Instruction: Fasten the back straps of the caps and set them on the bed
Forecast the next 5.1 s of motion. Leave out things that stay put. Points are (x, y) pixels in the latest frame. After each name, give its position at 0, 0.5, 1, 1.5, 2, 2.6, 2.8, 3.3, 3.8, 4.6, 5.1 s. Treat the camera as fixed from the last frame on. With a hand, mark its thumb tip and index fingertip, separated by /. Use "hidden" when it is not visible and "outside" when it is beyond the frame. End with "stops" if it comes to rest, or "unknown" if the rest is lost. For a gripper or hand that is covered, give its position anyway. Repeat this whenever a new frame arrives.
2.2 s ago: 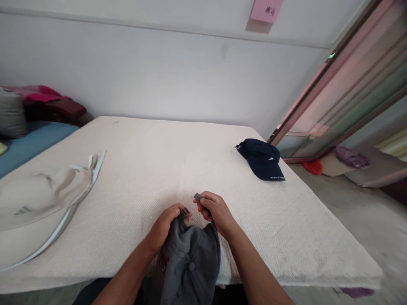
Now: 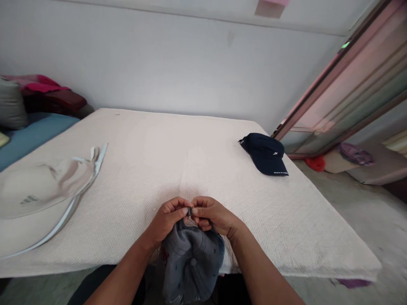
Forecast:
left hand: (189, 209)/(191, 207) (189, 210)/(184, 210) (187, 210)/(185, 216) (183, 213)/(182, 213) (187, 210)/(183, 213) (185, 207)/(185, 211) (186, 208)/(188, 210) (186, 218)/(185, 214) (184, 221)/(185, 221) (189, 222)/(186, 222) (191, 225)/(188, 223)
right hand: (193, 212)/(193, 211) (192, 208)/(190, 206) (187, 213)/(185, 208) (186, 216)/(185, 211) (186, 217)/(188, 214) (187, 216)/(187, 210) (189, 212)/(190, 208) (192, 210)/(194, 204) (195, 206)/(195, 203) (192, 218)/(191, 215) (194, 221)/(191, 218)

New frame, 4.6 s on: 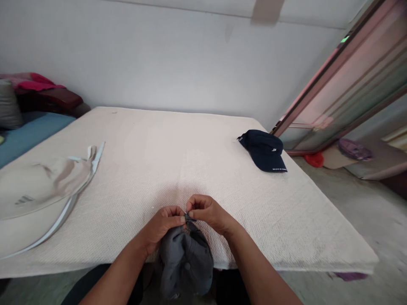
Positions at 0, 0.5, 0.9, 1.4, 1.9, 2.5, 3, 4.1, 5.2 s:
gray baseball cap: (186, 263) (187, 264) (186, 264) (186, 264) (187, 264) (187, 264) (189, 265) (190, 259) (191, 250)
left hand: (187, 219)/(184, 220) (190, 222)/(186, 221) (190, 223)/(186, 222) (189, 222)/(183, 220) (189, 221)/(186, 220) (189, 219)/(184, 215) (184, 220)/(182, 223) (185, 213)/(183, 212) (187, 182)/(182, 173)
right hand: (190, 216)/(189, 212) (192, 218)/(189, 215) (193, 219)/(189, 217) (191, 220)/(188, 216) (192, 219)/(188, 216) (190, 215)/(190, 211) (191, 206)/(193, 208) (189, 210)/(191, 212) (201, 203)/(198, 198)

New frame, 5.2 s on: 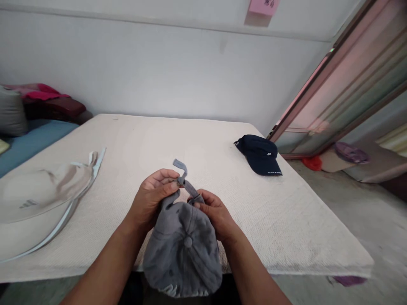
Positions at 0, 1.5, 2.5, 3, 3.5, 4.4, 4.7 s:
gray baseball cap: (184, 249) (194, 249) (195, 248) (195, 251) stops
left hand: (181, 185)/(177, 177) (196, 202)/(192, 201) (196, 203)/(192, 202) (195, 204)/(191, 205) (196, 207)/(194, 207) stops
right hand: (195, 205)/(192, 201) (191, 201)/(191, 198) (196, 200)/(197, 203) (197, 203)/(200, 205) (200, 206)/(202, 210) (198, 206)/(199, 209) (197, 206)/(198, 207)

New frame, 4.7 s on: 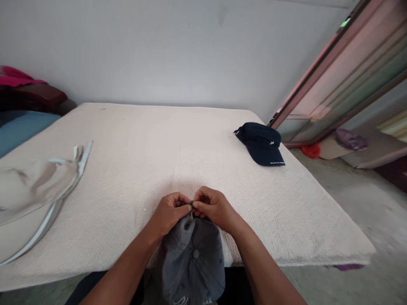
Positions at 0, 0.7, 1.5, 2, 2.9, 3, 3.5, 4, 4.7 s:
left hand: (194, 206)/(190, 204) (195, 209)/(187, 206) (193, 206)/(190, 207) (189, 208)/(187, 209) (188, 212)/(185, 214) (187, 212)/(186, 213) (190, 214)/(185, 215) (188, 217)/(184, 218) (190, 214)/(186, 215)
right hand: (194, 204)/(196, 205) (194, 202)/(195, 205) (193, 201)/(195, 202) (192, 214)/(190, 203) (194, 216)/(191, 208) (193, 216)/(190, 209) (191, 217)/(189, 210) stops

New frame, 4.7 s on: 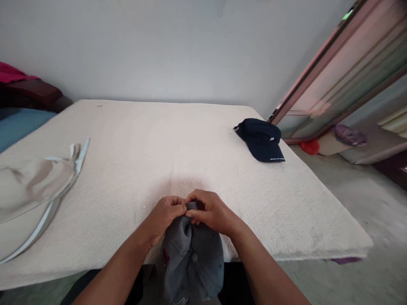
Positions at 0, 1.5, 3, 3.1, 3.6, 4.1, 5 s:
gray baseball cap: (193, 258) (194, 258) (194, 261) (194, 262) (194, 262) (194, 263) (195, 267)
left hand: (189, 210)/(186, 212) (189, 209)/(186, 211) (188, 215)/(191, 217) (189, 215)/(192, 218) (188, 219)/(195, 222) (187, 219)/(195, 222) (183, 222)/(191, 222)
right hand: (188, 214)/(187, 207) (191, 207)/(191, 207) (192, 218)/(187, 213) (192, 218)/(187, 213) (190, 221)/(185, 216) (191, 224)/(184, 217) (190, 227)/(186, 220)

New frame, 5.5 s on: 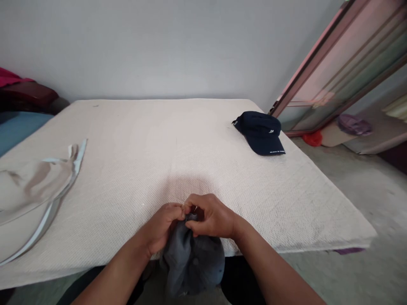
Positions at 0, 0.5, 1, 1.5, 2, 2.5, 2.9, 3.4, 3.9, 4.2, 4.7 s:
right hand: (190, 224)/(187, 217) (187, 225)/(182, 218) (187, 223)/(183, 214) (186, 222)/(183, 212) (189, 226)/(186, 219) (187, 226)/(184, 219) (194, 221)/(184, 219) (192, 211)/(190, 215) (195, 206)/(192, 210) (193, 204)/(192, 206) (195, 209)/(196, 211)

